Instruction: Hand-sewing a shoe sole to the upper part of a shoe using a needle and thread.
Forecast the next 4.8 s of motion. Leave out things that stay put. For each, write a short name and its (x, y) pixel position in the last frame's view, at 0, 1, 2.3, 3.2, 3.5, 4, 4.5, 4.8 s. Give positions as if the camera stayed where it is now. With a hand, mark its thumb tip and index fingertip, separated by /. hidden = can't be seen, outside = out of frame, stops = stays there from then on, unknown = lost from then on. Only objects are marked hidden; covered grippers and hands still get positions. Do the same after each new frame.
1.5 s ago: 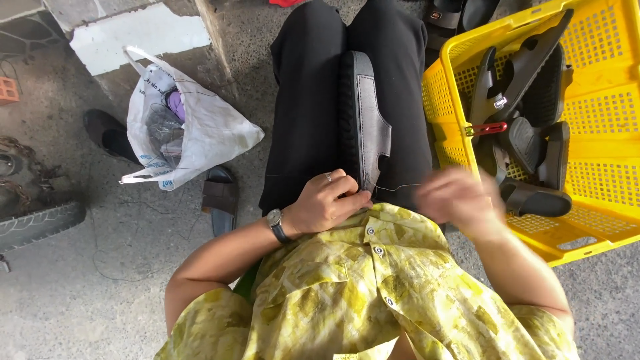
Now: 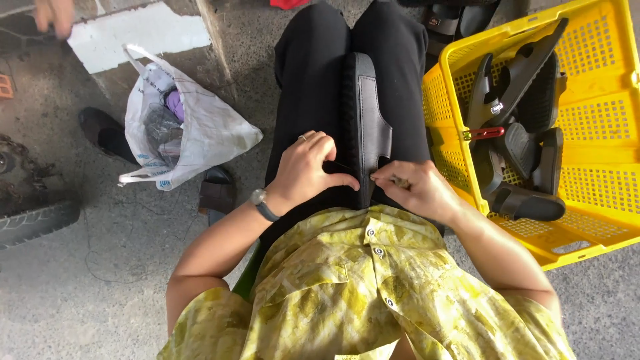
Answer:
sewing awl with wooden handle: (396, 181) (371, 166) (393, 176) (416, 191) (401, 177) (396, 164) (392, 164) (374, 158)
thin dark thread: (345, 167) hidden (375, 176) (358, 165) (349, 164) (292, 132) (292, 140) (292, 139)
left hand: (358, 181)/(326, 162) (368, 182)/(361, 151) (380, 184)/(378, 186) (332, 151)/(350, 160) (362, 179)/(335, 158) (358, 174)/(353, 138) (365, 181)/(359, 149) (366, 178)/(361, 147)
right hand: (380, 181)/(374, 172) (382, 175)/(370, 163) (402, 182)/(394, 176) (397, 193)/(389, 185) (384, 180)/(379, 169) (401, 168)/(376, 159) (402, 170)/(377, 158) (385, 172)/(368, 156)

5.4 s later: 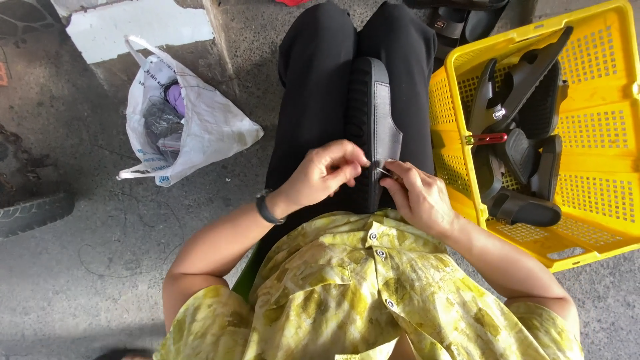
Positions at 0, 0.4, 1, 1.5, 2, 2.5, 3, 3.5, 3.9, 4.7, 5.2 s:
sewing awl with wooden handle: (388, 173) (396, 179) (407, 186) (416, 193) (399, 180) (398, 164) (396, 165) (367, 168) (379, 170) (395, 188) (407, 192)
thin dark thread: (366, 167) (400, 181) (371, 177) (353, 151) (344, 156) hidden hidden hidden (364, 167) (394, 178) (412, 150)
left hand: (357, 168)/(364, 161) (376, 175)/(373, 149) (375, 191)/(376, 178) (318, 127)/(348, 143) (352, 170)/(326, 153) (366, 183)/(359, 137) (364, 183)/(357, 142) (365, 187)/(357, 146) (351, 176)/(364, 171) (383, 184)/(382, 183) (373, 191)/(365, 157)
right hand: (384, 180)/(385, 161) (431, 176)/(403, 158) (556, 181)/(539, 182) (403, 191)/(393, 181) (386, 180)/(382, 166) (398, 171)/(377, 153) (402, 171)/(375, 156) (374, 179)/(369, 163) (381, 180)/(382, 168) (407, 197)/(391, 190) (504, 183)/(518, 147)

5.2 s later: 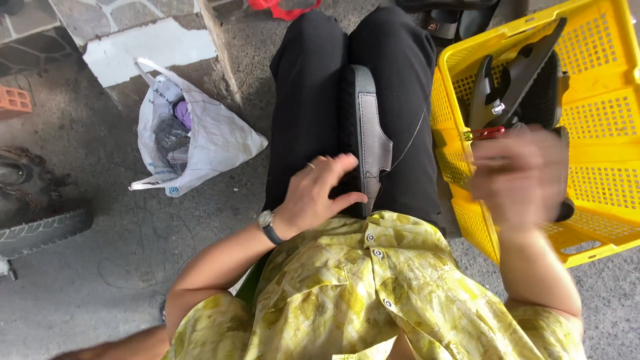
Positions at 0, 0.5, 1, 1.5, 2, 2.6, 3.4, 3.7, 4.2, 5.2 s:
sewing awl with wooden handle: (402, 195) (415, 199) (394, 175) (393, 170) (368, 169) hidden hidden (389, 188) (401, 173) (397, 165)
thin dark thread: (402, 154) (355, 168) (333, 155) (340, 162) (346, 168) (358, 170) (372, 173) (355, 172) (343, 159) hidden
left hand: (367, 196)/(358, 163) (329, 141)/(355, 156) (305, 101)/(312, 81) (359, 183)/(353, 142) (360, 189)/(338, 181) (361, 177)/(356, 166) (367, 198)/(357, 169) (346, 174)/(351, 184) (361, 183)/(332, 155) (364, 182)/(353, 137)
right hand: (494, 181)/(504, 145) (396, 193)/(384, 183) (399, 179)/(376, 162) (400, 177)/(375, 164) (377, 179)/(371, 164) (406, 184)/(383, 164) (517, 176)/(512, 146) (392, 181)/(383, 178) (381, 182)/(379, 174) (403, 172)/(375, 159)

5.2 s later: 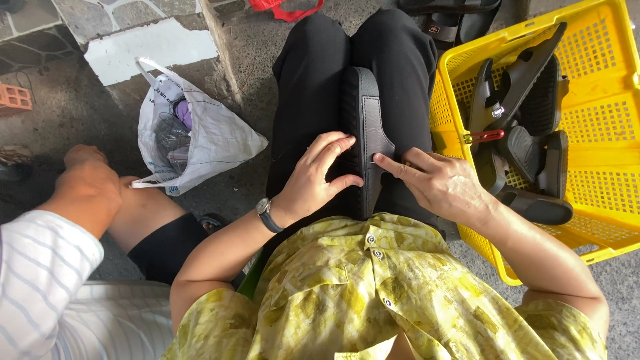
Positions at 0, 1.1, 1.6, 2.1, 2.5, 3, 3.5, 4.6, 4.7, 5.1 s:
sewing awl with wooden handle: (398, 164) (364, 162) (367, 160) (362, 162) (373, 171) (387, 182) (395, 171) (409, 153) (403, 165) (396, 162)
thin dark thread: hidden (352, 161) (351, 161) (351, 160) (400, 172) (373, 174) (385, 166) (326, 146) (334, 152) hidden
left hand: (365, 181)/(354, 137) (358, 189)/(355, 172) (368, 185)/(349, 155) (351, 172)/(347, 154) (371, 168)/(367, 151) (374, 186)/(368, 184) (364, 180)/(339, 152) (291, 119)/(289, 130) (287, 117)/(280, 97) (370, 185)/(350, 123)
right hand: (404, 171)/(376, 158) (379, 176)/(374, 160) (383, 168)/(367, 156) (377, 173)/(372, 156) (435, 172)/(402, 151) (406, 185)/(402, 183) (391, 193)/(398, 146) (407, 172)/(404, 149) (412, 172)/(403, 150) (397, 171)/(376, 152)

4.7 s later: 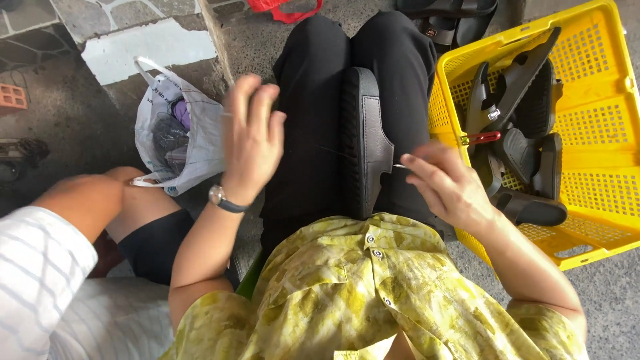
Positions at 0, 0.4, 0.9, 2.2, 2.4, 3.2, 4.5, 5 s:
sewing awl with wooden handle: (403, 166) (396, 163) (400, 166) (376, 164) (384, 162) (415, 154) (402, 159) (375, 156)
thin dark thread: (335, 152) hidden hidden (350, 164) (383, 166) (403, 165) hidden hidden
left hand: (289, 116)/(282, 96) (369, 186)/(352, 123) (366, 183)/(354, 124) (357, 173)/(349, 158) (368, 170)/(366, 148) (369, 182)/(346, 156) (365, 174)/(355, 127) (363, 174)/(353, 125)
right hand: (412, 174)/(403, 151) (397, 172)/(377, 153) (400, 173)/(376, 154) (391, 171)/(373, 153) (436, 171)/(406, 149) (420, 170)/(422, 146) (401, 166)/(378, 153) (389, 166)/(371, 155)

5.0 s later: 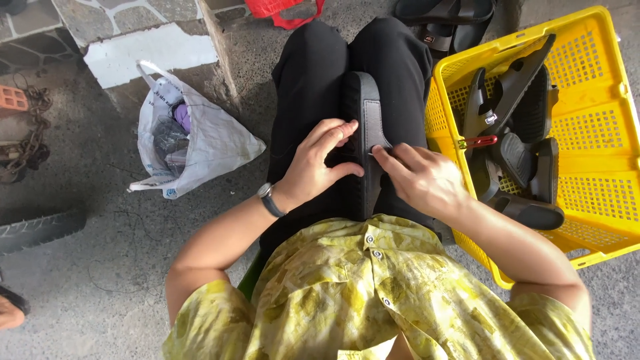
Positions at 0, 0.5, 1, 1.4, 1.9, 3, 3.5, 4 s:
sewing awl with wooden handle: (378, 154) (376, 158) (383, 160) (389, 162) (386, 162) (398, 165) (408, 178) (555, 176)
thin dark thread: hidden hidden hidden (375, 165) (378, 168) (345, 148) (375, 167) (408, 161)
left hand: (367, 171)/(358, 122) (357, 183)/(361, 177) (374, 163)/(363, 146) (376, 169)/(369, 171) (375, 177)/(363, 175) (329, 136)/(328, 146) (372, 175)/(364, 176) (364, 172)/(345, 127)
right hand: (392, 164)/(375, 153) (374, 165)/(375, 153) (415, 163)/(390, 144) (399, 176)/(390, 164) (399, 173)/(396, 164) (383, 171)/(384, 156) (386, 180)/(383, 170) (528, 180)/(533, 144)

